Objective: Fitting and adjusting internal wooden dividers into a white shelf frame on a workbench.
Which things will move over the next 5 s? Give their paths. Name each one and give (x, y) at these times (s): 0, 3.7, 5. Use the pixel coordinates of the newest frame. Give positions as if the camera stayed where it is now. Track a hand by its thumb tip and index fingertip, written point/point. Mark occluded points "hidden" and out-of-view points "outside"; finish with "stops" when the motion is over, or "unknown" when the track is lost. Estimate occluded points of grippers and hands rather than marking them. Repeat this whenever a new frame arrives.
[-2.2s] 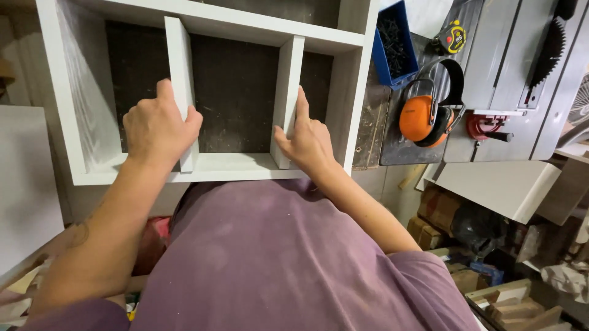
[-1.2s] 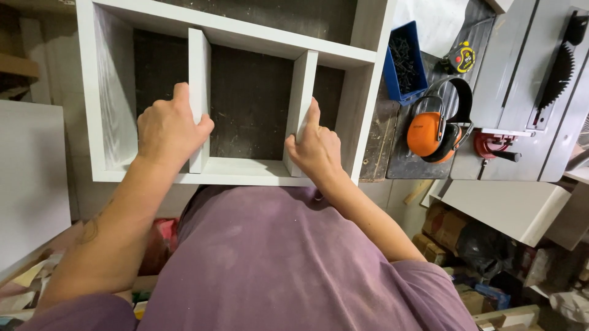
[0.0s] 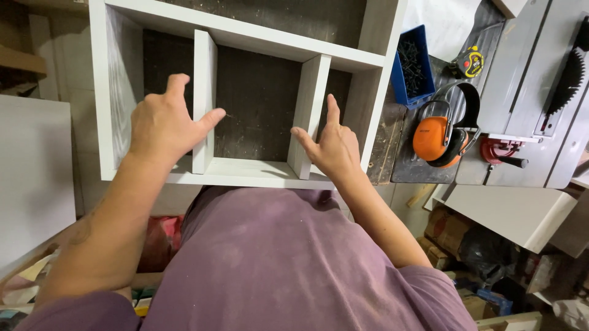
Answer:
left hand: (217, 113)/(182, 83) (160, 20)/(134, 10) (119, 43)/outside
right hand: (294, 132)/(329, 98) (343, 54)/(351, 54) (359, 69)/(358, 52)

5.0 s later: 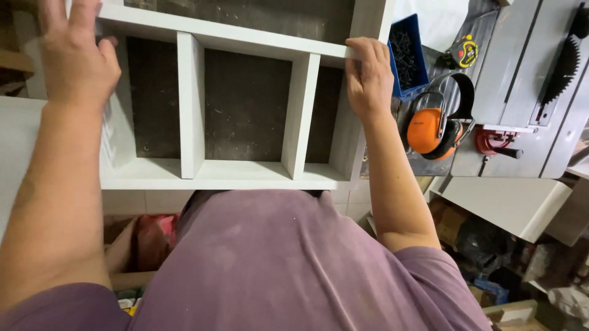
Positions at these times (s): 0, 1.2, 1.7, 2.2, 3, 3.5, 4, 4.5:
short white wooden divider: (302, 116) (302, 116) (302, 116) (306, 109) (296, 110) (294, 109) (314, 118) (296, 115)
right hand: (352, 61)/(350, 44) (370, 74)/(369, 51) (370, 71)/(369, 49) (372, 67)/(372, 47) (373, 68)/(374, 48) (374, 66)/(374, 49) (374, 84)/(386, 67) (324, 129)/(327, 116)

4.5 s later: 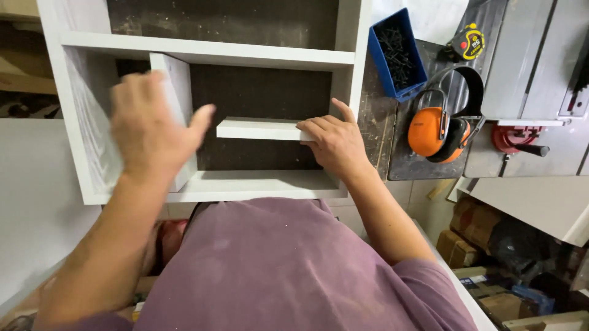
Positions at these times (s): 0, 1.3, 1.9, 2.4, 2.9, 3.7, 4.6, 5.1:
short white wooden divider: (176, 115) (212, 120) stops
left hand: (212, 115)/(175, 81) (212, 152)/(202, 124) (214, 149)/(202, 128) (215, 149)/(202, 133) (217, 151)/(202, 135) (217, 154)/(202, 129) (220, 153)/(199, 129) (222, 156)/(200, 135)
right hand: (302, 142)/(302, 128) (301, 145)/(298, 133) (299, 144)/(296, 133) (300, 144)/(295, 132) (301, 144)/(295, 132) (297, 145)/(294, 134) (265, 124)/(255, 94) (224, 64)/(204, 43)

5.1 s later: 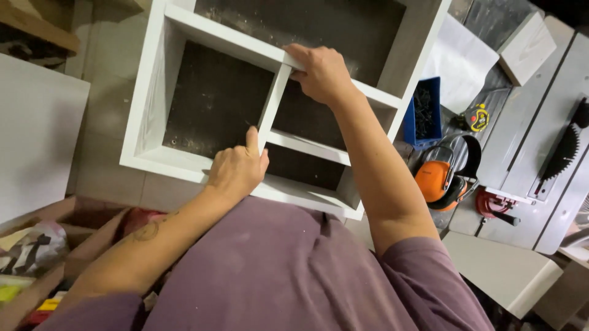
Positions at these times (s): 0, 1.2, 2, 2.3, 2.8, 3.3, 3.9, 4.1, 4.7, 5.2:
left hand: (265, 153)/(250, 128) (169, 58)/(160, 7) (255, 117)/(236, 92) (271, 158)/(257, 127) (265, 165)/(255, 135) (260, 205)/(235, 184) (277, 158)/(253, 107) (266, 155)/(261, 113) (267, 164)/(258, 128) (265, 179)/(251, 142)
right hand: (296, 74)/(286, 52) (395, 120)/(409, 102) (332, 154)/(331, 143) (330, 155)/(331, 145) (331, 161)/(339, 146) (348, 166)/(352, 156) (350, 165)/(354, 156) (350, 165)/(355, 156) (349, 166)/(354, 155) (357, 172)/(375, 157)

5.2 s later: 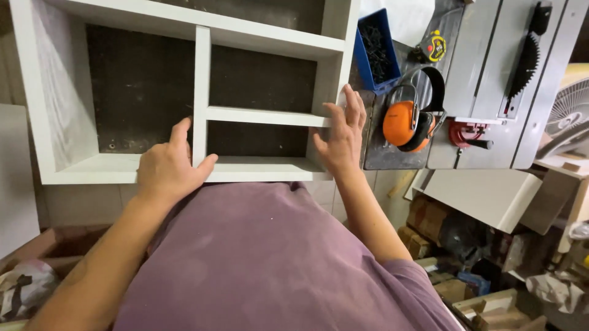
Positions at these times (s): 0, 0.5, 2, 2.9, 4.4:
left hand: (213, 161)/(186, 124) (214, 125)/(211, 102) (207, 118)/(210, 106) (205, 117)/(210, 108) (217, 120)/(217, 82)

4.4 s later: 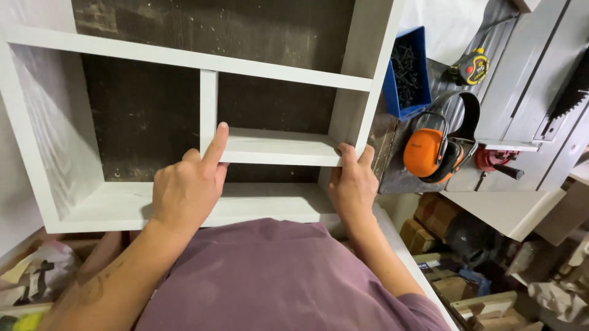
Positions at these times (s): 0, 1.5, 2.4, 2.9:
left hand: (224, 166)/(225, 128) (136, 183)/(135, 181) (134, 185)/(135, 187) (135, 186)/(134, 188)
right hand: (339, 168)/(341, 148) (333, 175)/(372, 134) (326, 171)/(372, 136) (326, 171)/(372, 138)

